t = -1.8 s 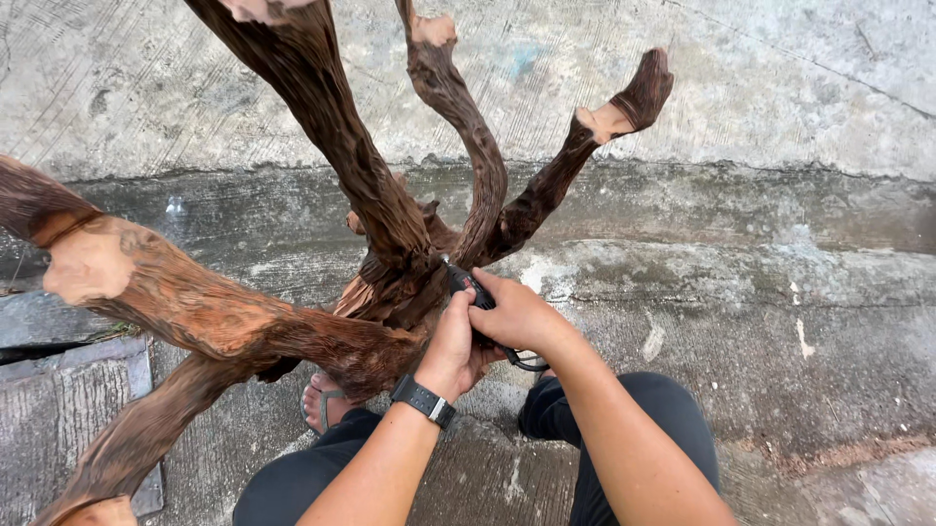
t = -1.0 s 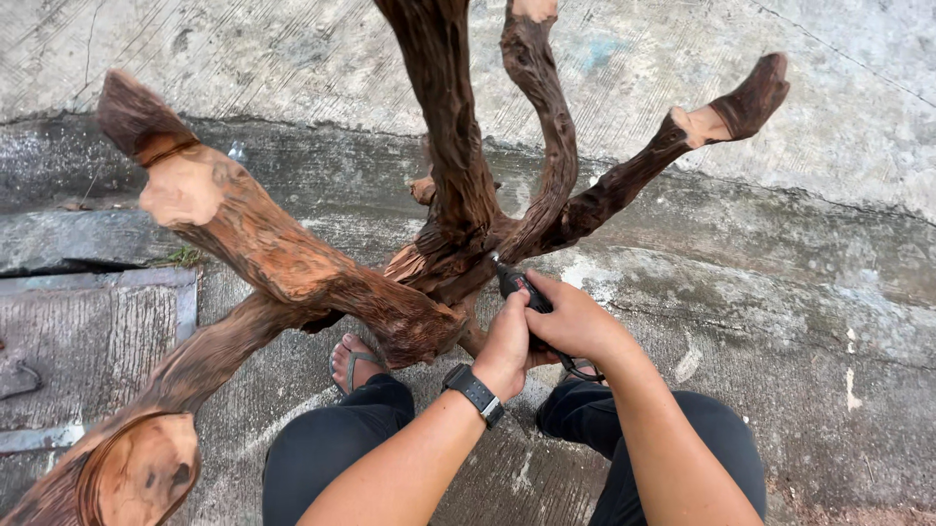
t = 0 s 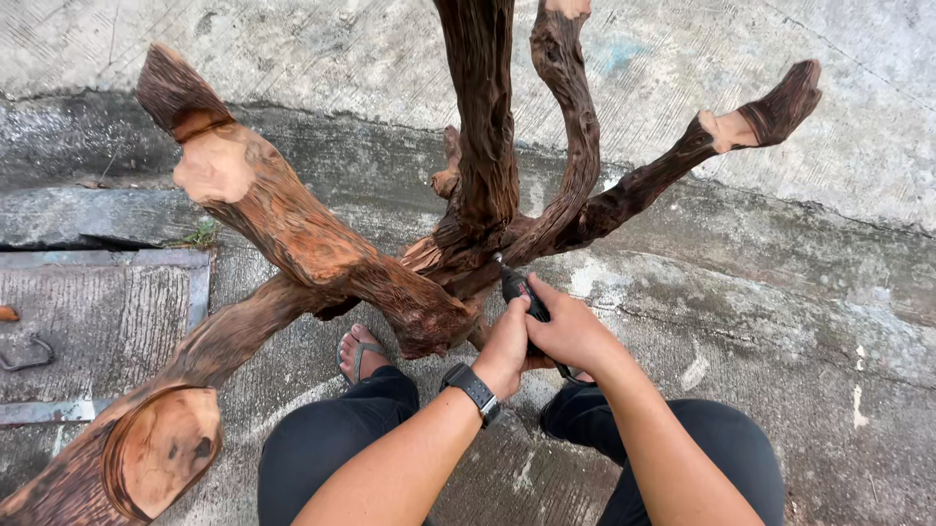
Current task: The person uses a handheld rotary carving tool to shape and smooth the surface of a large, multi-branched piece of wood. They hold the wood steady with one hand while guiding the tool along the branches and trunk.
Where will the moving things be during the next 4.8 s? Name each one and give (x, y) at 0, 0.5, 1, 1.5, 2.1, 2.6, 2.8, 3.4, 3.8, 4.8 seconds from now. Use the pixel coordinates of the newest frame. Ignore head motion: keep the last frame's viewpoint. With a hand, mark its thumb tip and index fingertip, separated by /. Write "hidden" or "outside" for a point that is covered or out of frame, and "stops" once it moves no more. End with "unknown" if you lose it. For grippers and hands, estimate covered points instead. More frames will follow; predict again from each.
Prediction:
black corded rotary carving tool: (526, 298) (528, 296) (526, 295) (533, 291) (532, 290) (530, 293) (528, 300) (535, 306) (532, 309) (510, 308)
left hand: (532, 295)/(549, 317) (533, 294)/(549, 315) (531, 294)/(547, 315) (538, 291)/(552, 310) (536, 290)/(550, 309) (537, 291)/(553, 313) (536, 296)/(550, 318) (550, 309)/(554, 327) (565, 316)/(563, 335) (531, 315)/(531, 333)
right hand: (518, 314)/(528, 276) (524, 315)/(532, 276) (521, 316)/(529, 276) (528, 310)/(540, 271) (525, 307)/(537, 271) (528, 313)/(536, 275) (526, 317)/(532, 278) (539, 333)/(544, 287) (532, 332)/(540, 291) (511, 347)/(527, 295)

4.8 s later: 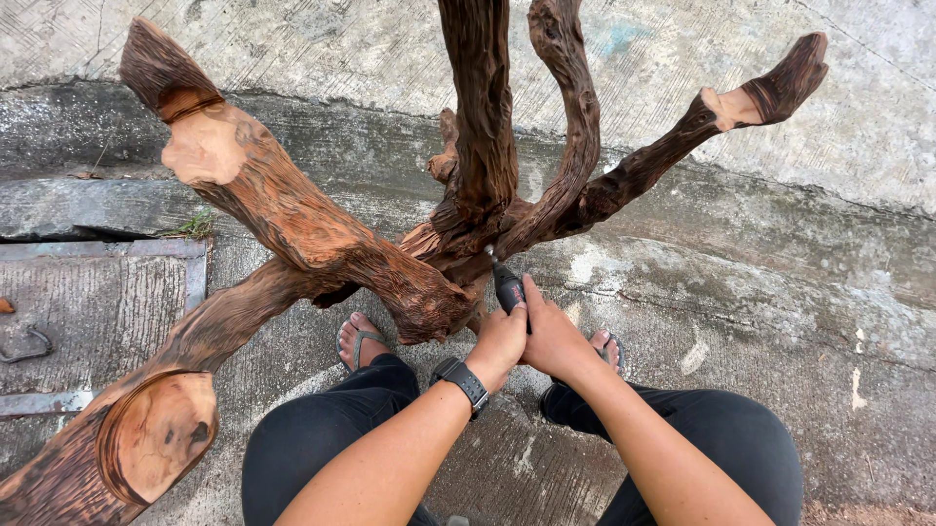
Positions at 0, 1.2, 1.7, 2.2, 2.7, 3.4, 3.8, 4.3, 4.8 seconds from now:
black corded rotary carving tool: (509, 292) (492, 304) (503, 293) (505, 300) (511, 293) (516, 292) (506, 297) (500, 302) (508, 301)
left hand: (531, 300)/(530, 318) (504, 316)/(498, 329) (512, 307)/(498, 316) (519, 318)/(503, 329) (525, 299)/(511, 317) (532, 299)/(516, 320) (520, 304)/(507, 326) (511, 308)/(504, 333) (528, 310)/(509, 330)
right hand: (511, 331)/(526, 279) (495, 344)/(506, 294) (503, 341)/(521, 282) (510, 340)/(524, 291) (510, 341)/(530, 290) (515, 336)/(530, 290) (506, 344)/(522, 295) (503, 343)/(514, 304) (513, 335)/(518, 301)

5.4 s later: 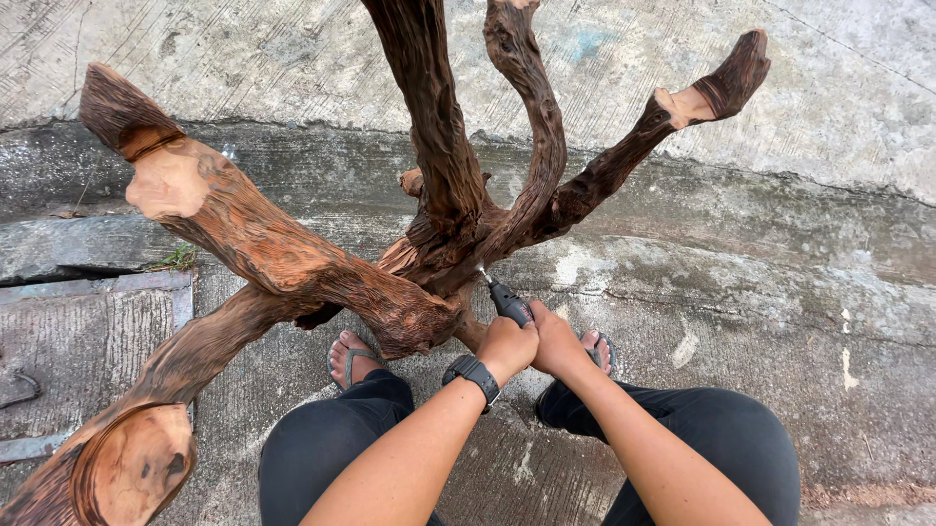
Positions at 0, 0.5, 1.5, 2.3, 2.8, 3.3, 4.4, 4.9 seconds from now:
black corded rotary carving tool: (510, 305) (499, 308) (513, 303) (509, 303) (516, 301) (512, 300) (503, 312) (492, 316)
left hand: (532, 322)/(514, 331) (525, 327)/(512, 338) (530, 325)/(510, 331) (527, 321)/(509, 330) (539, 317)/(525, 329) (532, 316)/(520, 329) (520, 332)/(515, 345) (506, 331)/(503, 346)
right hand: (528, 331)/(525, 319) (515, 339)/(516, 323) (527, 336)/(526, 320) (526, 329)/(523, 320) (533, 327)/(534, 317) (528, 326)/(528, 315) (516, 337)/(516, 328) (504, 340)/(507, 334)

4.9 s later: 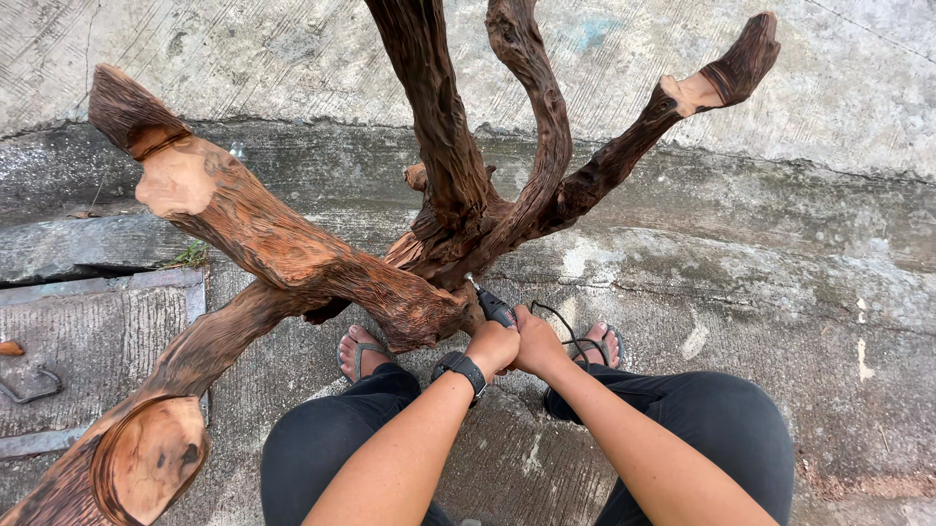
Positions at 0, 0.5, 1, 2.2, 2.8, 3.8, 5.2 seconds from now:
black corded rotary carving tool: (497, 310) (496, 306) (499, 306) (496, 307) (502, 305) (514, 287) (520, 284)
left hand: (512, 324)/(509, 339) (511, 324)/(506, 335) (517, 326)/(503, 334) (482, 351)/(475, 315) (504, 356)/(497, 317) (517, 337)/(510, 295) (523, 332)/(519, 291)
right hand: (510, 333)/(513, 327) (506, 330)/(510, 322) (509, 331)/(511, 322) (495, 325)/(505, 301) (516, 316)/(511, 309) (513, 298)/(524, 289) (519, 292)/(527, 282)

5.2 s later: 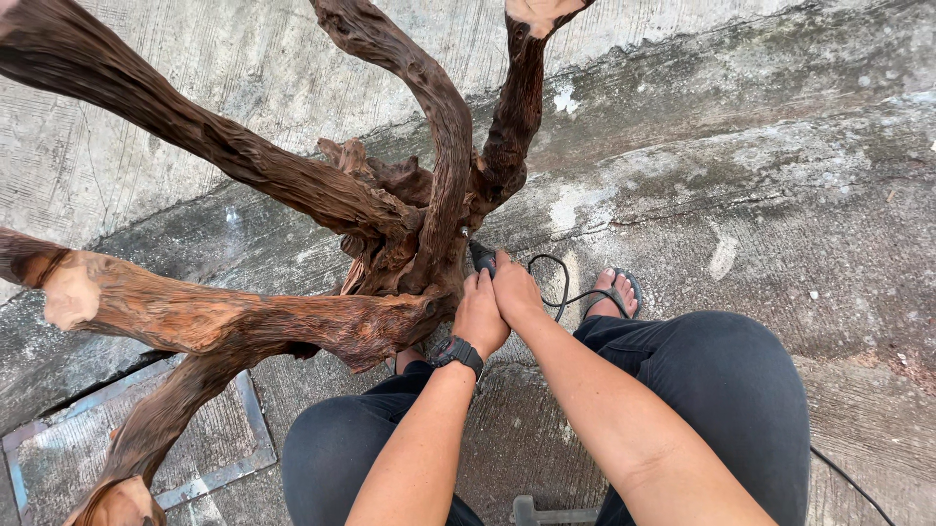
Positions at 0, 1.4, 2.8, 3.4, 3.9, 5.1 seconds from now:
left hand: (497, 310)/(484, 269) (498, 307)/(482, 262) (500, 308)/(484, 263) (472, 268)/(487, 276) (498, 265)/(487, 272) (495, 261)/(492, 269)
right hand: (485, 270)/(498, 256) (483, 263)/(497, 249) (487, 263)/(497, 262) (477, 271)/(484, 273) stops

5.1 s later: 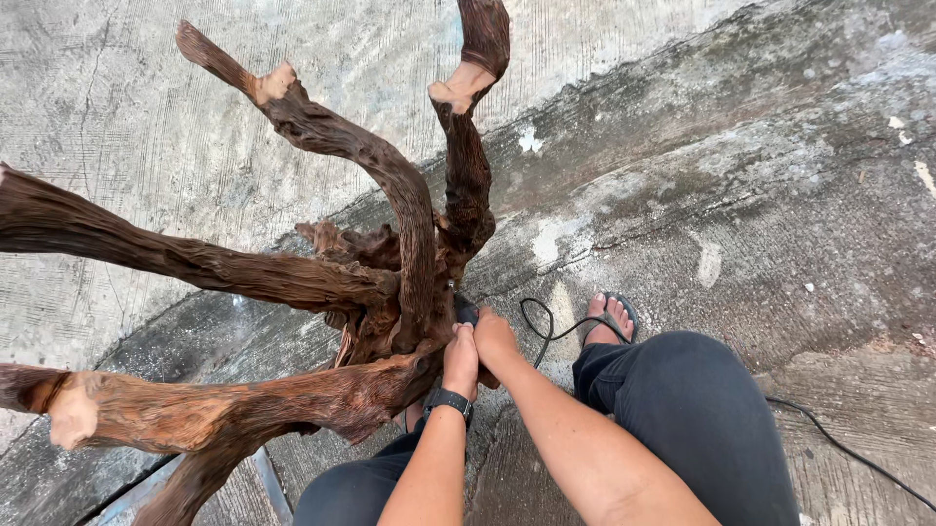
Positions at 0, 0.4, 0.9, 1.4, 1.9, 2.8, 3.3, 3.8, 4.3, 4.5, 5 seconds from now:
black corded rotary carving tool: (467, 313) (464, 311) (465, 316) (464, 314) (459, 316) (456, 316) (465, 333) (464, 320) (459, 331) (457, 338) (451, 338)
left hand: (471, 317)/(474, 323) (473, 323)/(473, 326) (458, 326)/(478, 334) (467, 324)/(466, 329) (461, 325)/(471, 334) (460, 320)/(462, 330) (468, 340)/(477, 347) (463, 332)/(474, 335) (461, 337)/(471, 339) (459, 342)/(468, 343) (470, 341)/(477, 342)

